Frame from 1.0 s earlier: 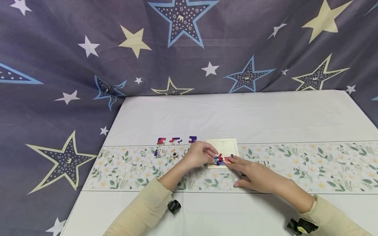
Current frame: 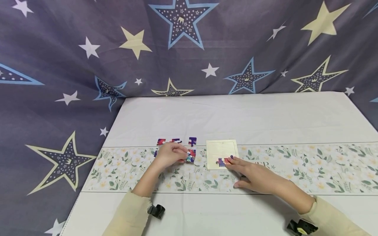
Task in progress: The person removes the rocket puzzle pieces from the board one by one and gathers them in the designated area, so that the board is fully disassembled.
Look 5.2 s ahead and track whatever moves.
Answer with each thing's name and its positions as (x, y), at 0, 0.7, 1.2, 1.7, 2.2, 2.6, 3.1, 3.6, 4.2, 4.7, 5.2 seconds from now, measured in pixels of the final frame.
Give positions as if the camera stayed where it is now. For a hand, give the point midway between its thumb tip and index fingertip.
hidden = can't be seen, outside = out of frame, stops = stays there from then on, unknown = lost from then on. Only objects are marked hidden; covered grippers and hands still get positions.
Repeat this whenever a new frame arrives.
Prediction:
blue and red puzzle piece: (190, 157) (163, 163) (155, 166) stops
left hand: (184, 154) (156, 161) (149, 164) (149, 165) (149, 163) (167, 156) (197, 156) (212, 160) stops

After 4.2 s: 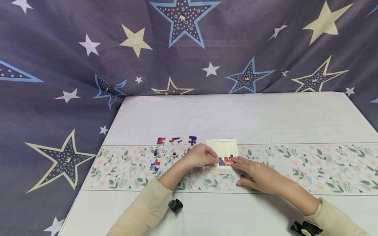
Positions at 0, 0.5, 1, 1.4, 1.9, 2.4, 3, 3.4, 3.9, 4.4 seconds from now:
purple puzzle piece with red and yellow flame: (223, 161) (223, 161) (223, 161) (224, 161) (224, 161) (224, 161) (210, 156) (196, 153) (179, 157) (174, 166)
left hand: (214, 160) (214, 159) (214, 159) (215, 159) (216, 159) (216, 159) (202, 153) (187, 150) (170, 153) (165, 163)

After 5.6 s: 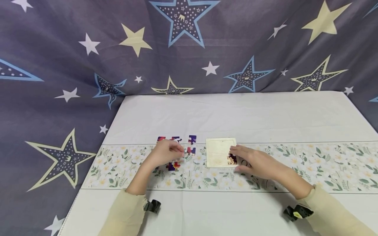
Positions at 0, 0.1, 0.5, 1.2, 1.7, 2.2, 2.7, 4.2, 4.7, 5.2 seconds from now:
purple and orange puzzle piece: (232, 159) (232, 159) (232, 159) (232, 159) (232, 159) (233, 159) (233, 159) (195, 165) (190, 166) hidden
left hand: (181, 154) (187, 153) (210, 158) (227, 159) (226, 159) (225, 157) (226, 157) (191, 161) (185, 161) unknown

